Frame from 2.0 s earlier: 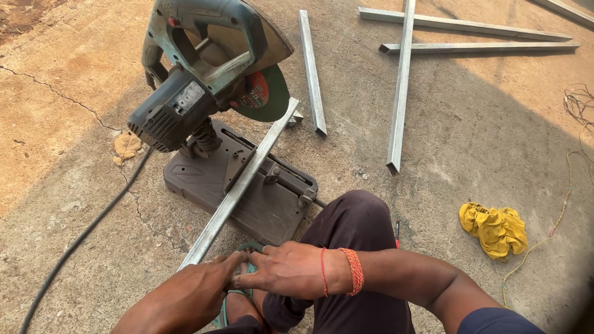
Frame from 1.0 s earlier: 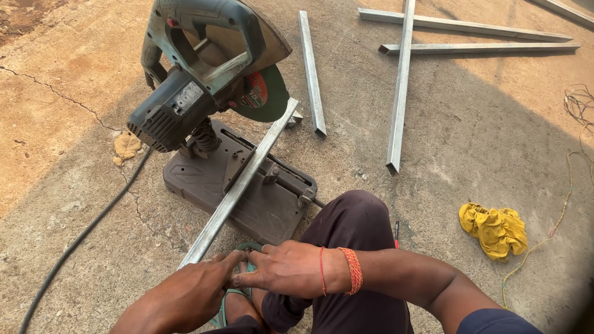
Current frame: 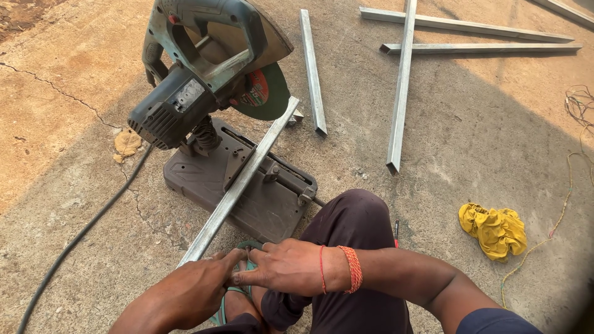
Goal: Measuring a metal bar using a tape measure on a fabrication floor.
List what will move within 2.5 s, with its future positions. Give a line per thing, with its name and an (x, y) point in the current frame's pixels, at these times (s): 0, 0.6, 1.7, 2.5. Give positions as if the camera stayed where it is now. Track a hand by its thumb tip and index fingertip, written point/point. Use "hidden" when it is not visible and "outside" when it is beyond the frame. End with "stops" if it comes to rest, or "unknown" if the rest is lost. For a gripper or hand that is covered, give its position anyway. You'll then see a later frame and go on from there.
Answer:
left hand: (224, 287)/(242, 260) (225, 283)/(241, 256) (223, 279)/(238, 256) (241, 267)/(231, 258)
right hand: (265, 283)/(231, 277) (264, 282)/(229, 277) (265, 278)/(232, 272) (252, 274)/(211, 257)

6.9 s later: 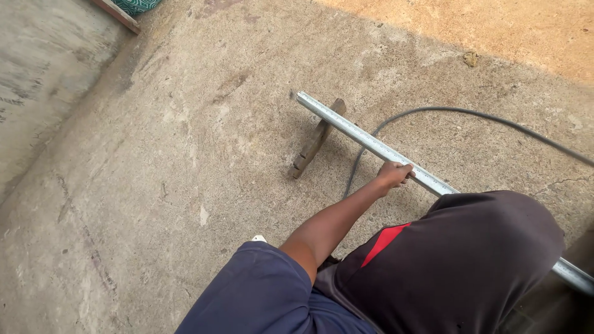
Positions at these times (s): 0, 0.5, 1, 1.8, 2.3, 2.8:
blue and white tape measure: (418, 173) (422, 176) outside outside outside outside

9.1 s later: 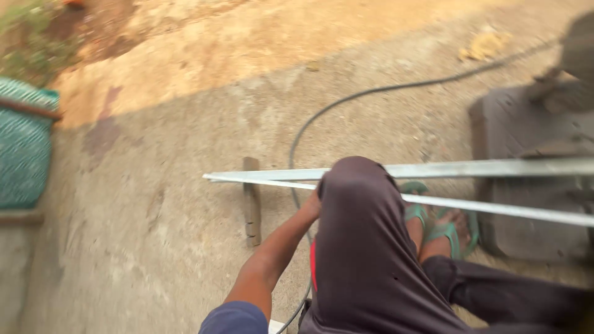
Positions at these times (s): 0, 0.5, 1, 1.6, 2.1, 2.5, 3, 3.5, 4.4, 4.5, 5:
blue and white tape measure: (483, 207) (307, 173) (541, 198) (476, 166) (482, 151) (561, 164) (584, 160) (583, 164) (564, 166) (586, 164) (593, 169)
left hand: (340, 200)/(341, 185) (355, 188)/(356, 181) (439, 124)/(433, 125) (444, 184)/(459, 158) (440, 112)/(423, 120) (323, 18)/(321, 24) (506, 122)/(493, 118) outside/(432, 15) (443, 92)/(459, 105) (394, 66)/(413, 74) (459, 121)/(466, 131)

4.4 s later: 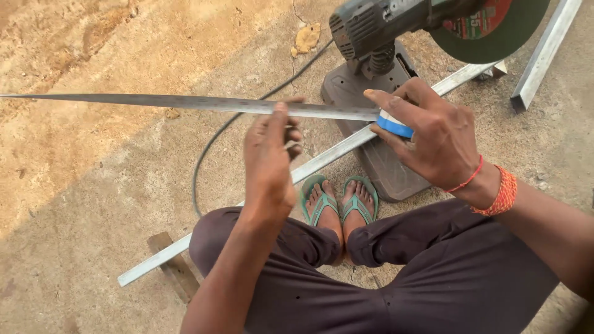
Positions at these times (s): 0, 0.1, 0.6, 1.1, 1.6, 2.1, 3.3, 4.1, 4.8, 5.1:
blue and white tape measure: (394, 124) (404, 118) (410, 120) (422, 107) (429, 105) (423, 104) (426, 101) stops
left hand: (279, 107)/(299, 111) (222, 106)/(244, 105) (305, 127)/(318, 129) (195, 111)/(218, 102) (271, 120)/(279, 126) (282, 120)/(286, 134) (283, 122)/(285, 135) (281, 121)/(284, 132) stops
right hand: (374, 130)/(368, 94) (384, 123)/(376, 86) (384, 121)/(377, 102) (399, 106)/(389, 76) (403, 103)/(399, 85) (398, 100)/(394, 81) (404, 100)/(401, 80) (403, 99)/(402, 83) (403, 97)/(400, 79) (410, 98)/(405, 82)

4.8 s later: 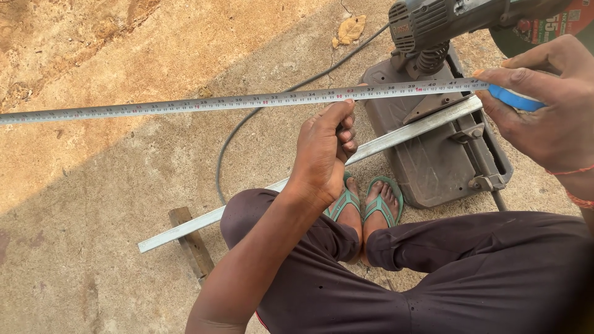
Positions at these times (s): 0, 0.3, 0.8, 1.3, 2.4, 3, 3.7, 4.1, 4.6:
blue and white tape measure: (515, 97) (515, 95) (505, 88) (460, 68) (495, 111) (549, 90) (527, 94) (503, 102) (499, 101)
left hand: (347, 102)/(346, 114) (352, 99)/(350, 110) (353, 104)/(358, 86) (352, 83)/(362, 87) (330, 99)/(341, 85) (210, 66)/(214, 53) (339, 86)/(352, 84) (375, 94)/(385, 95) (385, 97)/(389, 120)
right hand: (480, 92)/(483, 71) (487, 94)/(487, 76) (479, 83)/(476, 74) (477, 75)/(478, 64) (472, 109)/(477, 81) (503, 87)/(507, 60) (493, 89)/(492, 68) (479, 101)/(471, 78) (471, 103)/(475, 54)

